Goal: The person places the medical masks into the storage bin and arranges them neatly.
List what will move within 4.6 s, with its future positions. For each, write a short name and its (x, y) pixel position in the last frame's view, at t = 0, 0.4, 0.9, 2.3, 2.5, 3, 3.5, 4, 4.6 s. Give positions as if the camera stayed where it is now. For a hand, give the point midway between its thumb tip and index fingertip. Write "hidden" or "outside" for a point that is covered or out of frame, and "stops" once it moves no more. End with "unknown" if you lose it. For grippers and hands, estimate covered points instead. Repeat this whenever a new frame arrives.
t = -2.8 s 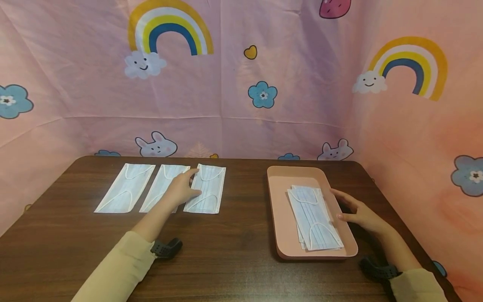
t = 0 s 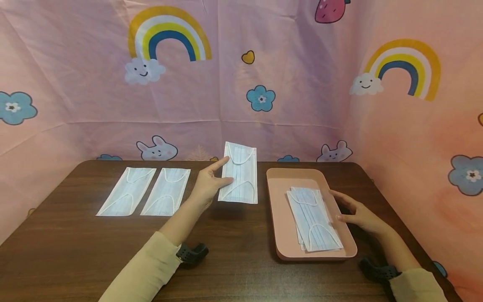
light blue medical mask: (239, 174) (266, 181) (287, 190) (311, 213) stops
left hand: (224, 168) (250, 176) (271, 183) (295, 205) (295, 206) (297, 211) (298, 214) (298, 209) (297, 206)

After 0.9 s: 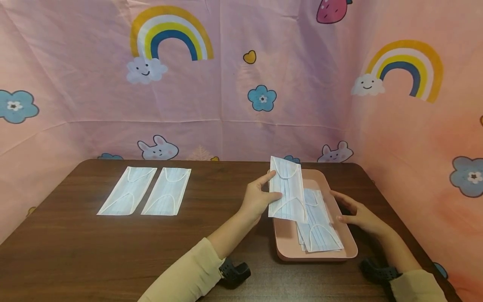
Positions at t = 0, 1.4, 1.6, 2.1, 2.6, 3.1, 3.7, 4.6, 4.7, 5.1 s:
light blue medical mask: (288, 190) (311, 213) stops
left hand: (271, 183) (296, 205) (295, 206) (297, 211) (299, 215) (299, 210) (297, 207) (245, 190) (239, 189) (210, 180)

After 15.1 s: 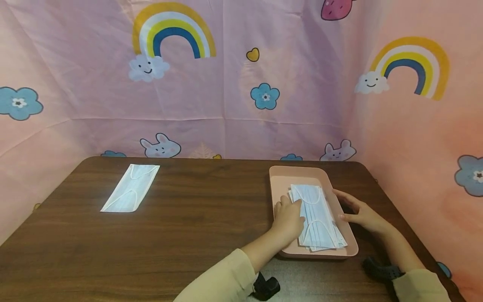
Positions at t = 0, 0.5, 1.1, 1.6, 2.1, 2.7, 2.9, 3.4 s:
left hand: (296, 209) (303, 206) (295, 198) (277, 195) (243, 184) (205, 177) (192, 171) (159, 156)

